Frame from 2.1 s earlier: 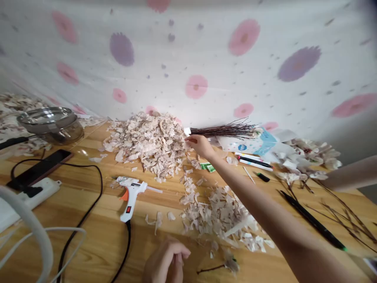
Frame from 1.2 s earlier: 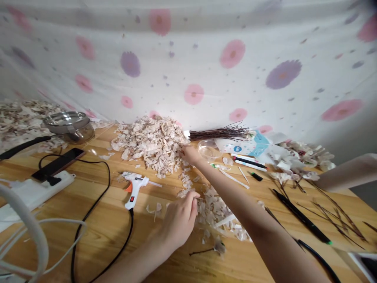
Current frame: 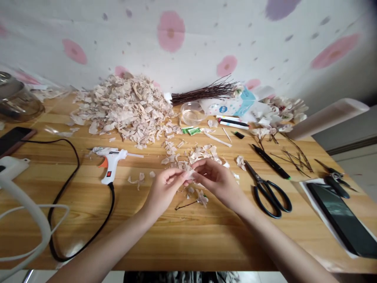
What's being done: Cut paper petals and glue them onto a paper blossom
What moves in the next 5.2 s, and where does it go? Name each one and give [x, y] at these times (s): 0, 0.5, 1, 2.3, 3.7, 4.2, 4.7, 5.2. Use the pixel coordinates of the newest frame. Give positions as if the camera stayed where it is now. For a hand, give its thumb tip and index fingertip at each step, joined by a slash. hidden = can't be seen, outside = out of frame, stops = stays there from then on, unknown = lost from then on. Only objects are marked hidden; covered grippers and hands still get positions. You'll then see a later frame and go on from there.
black scissors: [262, 185] [262, 185] [262, 185] [262, 185] [300, 191] [210, 181] [182, 204] [182, 200]
small pale paper petal: [188, 174] [194, 179] [194, 181] [196, 181] [187, 171] [179, 167] [171, 167] [172, 167]
left hand: [190, 173]/[192, 176] [191, 180]/[192, 179] [189, 181]/[191, 183] [195, 181]/[197, 183] [188, 173]/[187, 167] [180, 164]/[176, 165] [168, 164]/[164, 170] [171, 165]/[165, 172]
right hand: [192, 174]/[191, 170] [196, 178]/[196, 182] [197, 179]/[195, 184] [199, 178]/[197, 179] [279, 200]/[285, 196] [212, 210]/[194, 189] [180, 234]/[168, 204] [178, 226]/[171, 202]

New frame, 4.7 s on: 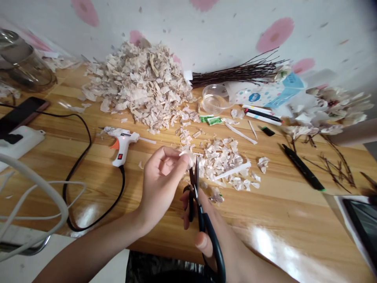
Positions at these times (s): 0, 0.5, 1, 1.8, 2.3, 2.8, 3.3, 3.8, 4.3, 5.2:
black scissors: [199, 203] [199, 199] [200, 199] [202, 198] [204, 198] [207, 196] [207, 200] [212, 201] stops
small pale paper petal: [191, 160] [191, 160] [192, 159] [192, 157] [191, 155] [192, 155] [194, 157] [198, 161] [197, 160] [193, 158]
left hand: [188, 155]/[182, 163] [191, 158]/[183, 164] [190, 157]/[183, 165] [194, 159]/[187, 165] [195, 157]/[190, 162] [194, 156]/[189, 156] [200, 162]/[193, 162] [203, 166]/[198, 170] [200, 165]/[195, 166] [196, 158]/[193, 161]
right hand: [199, 242]/[180, 197] [198, 233]/[183, 196] [202, 235]/[183, 197] [202, 233]/[191, 208] [201, 226]/[199, 211] [197, 216]/[203, 211] [194, 223]/[201, 207] [216, 239]/[200, 203] [220, 237]/[204, 208] [213, 233]/[213, 214]

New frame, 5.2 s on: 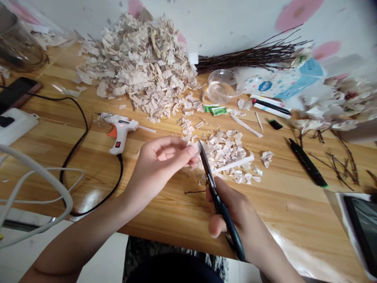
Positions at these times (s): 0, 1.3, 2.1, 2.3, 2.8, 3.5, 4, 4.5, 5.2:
black scissors: [214, 191] [215, 194] [253, 176] [275, 178] [250, 170] [211, 203] [215, 200] [218, 203] [224, 205]
small pale paper petal: [195, 147] [195, 152] [201, 169] [209, 178] [208, 172] [198, 158] [201, 160] [197, 163] [192, 165]
left hand: [199, 147]/[194, 151] [199, 152]/[195, 154] [207, 173]/[202, 166] [214, 188]/[210, 185] [214, 173]/[205, 174] [202, 158]/[192, 163] [206, 162]/[200, 166] [200, 169]/[198, 171] [195, 170]/[194, 173]
right hand: [214, 226]/[212, 206] [210, 229]/[215, 208] [216, 186]/[225, 189] [214, 181]/[236, 188] [248, 203]/[224, 183] [211, 251]/[197, 201] [222, 249]/[203, 204] [211, 242]/[207, 212] [205, 227]/[225, 224]

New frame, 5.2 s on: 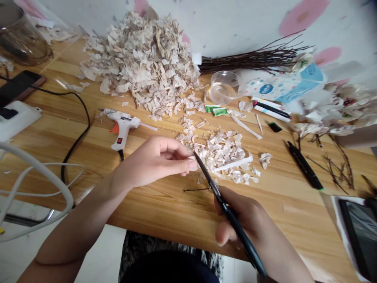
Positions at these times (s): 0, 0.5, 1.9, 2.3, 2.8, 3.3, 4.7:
black scissors: [223, 202] [229, 174] hidden [214, 197] [213, 196] [216, 198] [223, 202]
small pale paper petal: [193, 162] [208, 183] [204, 162] [203, 162] [203, 162] [203, 164] [199, 164]
left hand: [196, 167]/[195, 169] [210, 191]/[208, 194] [208, 166]/[199, 168] [207, 166]/[195, 169] [207, 167]/[194, 170] [206, 171]/[197, 170] [204, 170]/[200, 169]
right hand: [204, 221]/[223, 221] [205, 181]/[213, 183] unknown

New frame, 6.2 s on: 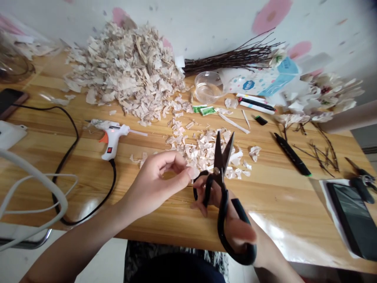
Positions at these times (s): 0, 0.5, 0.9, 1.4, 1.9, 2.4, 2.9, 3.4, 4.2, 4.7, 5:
black scissors: [215, 188] [207, 196] [207, 197] [213, 202] [216, 206] [220, 210] [223, 210] [224, 190] [215, 202] [216, 200] [240, 172]
small pale paper petal: [194, 172] [188, 167] [188, 169] [187, 171] [185, 176] [184, 179] [183, 181] [187, 171] [186, 171] [184, 171] [190, 174]
left hand: [196, 169]/[186, 178] [189, 165]/[176, 174] [189, 167]/[177, 175] [189, 169]/[178, 176] [188, 172]/[175, 180] [187, 175]/[174, 182] [187, 178]/[173, 185] [191, 173]/[187, 172] [189, 173]/[187, 176] [187, 172]/[185, 176] [194, 178]/[191, 178]

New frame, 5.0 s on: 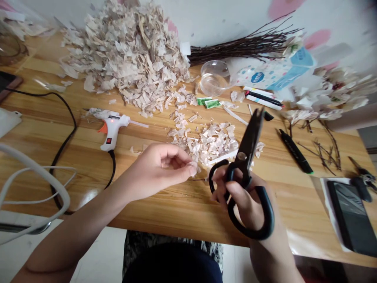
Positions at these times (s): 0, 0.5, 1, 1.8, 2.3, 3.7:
black scissors: [243, 167] [221, 171] [228, 163] [261, 173] [287, 181] [287, 181]
small pale paper petal: [194, 167] [200, 183] [206, 172] [134, 153] [115, 147] [117, 154]
white hot glue gun: [113, 124] [113, 124] [113, 124] [113, 124] [113, 124] [181, 199]
left hand: [197, 171]/[195, 171] [204, 188]/[206, 190] [205, 169]/[205, 173] [126, 151]/[127, 153] [113, 147]/[117, 150] [114, 152]/[114, 159]
right hand: [225, 181]/[215, 181] [199, 187]/[209, 183] [208, 175]/[213, 182] unknown

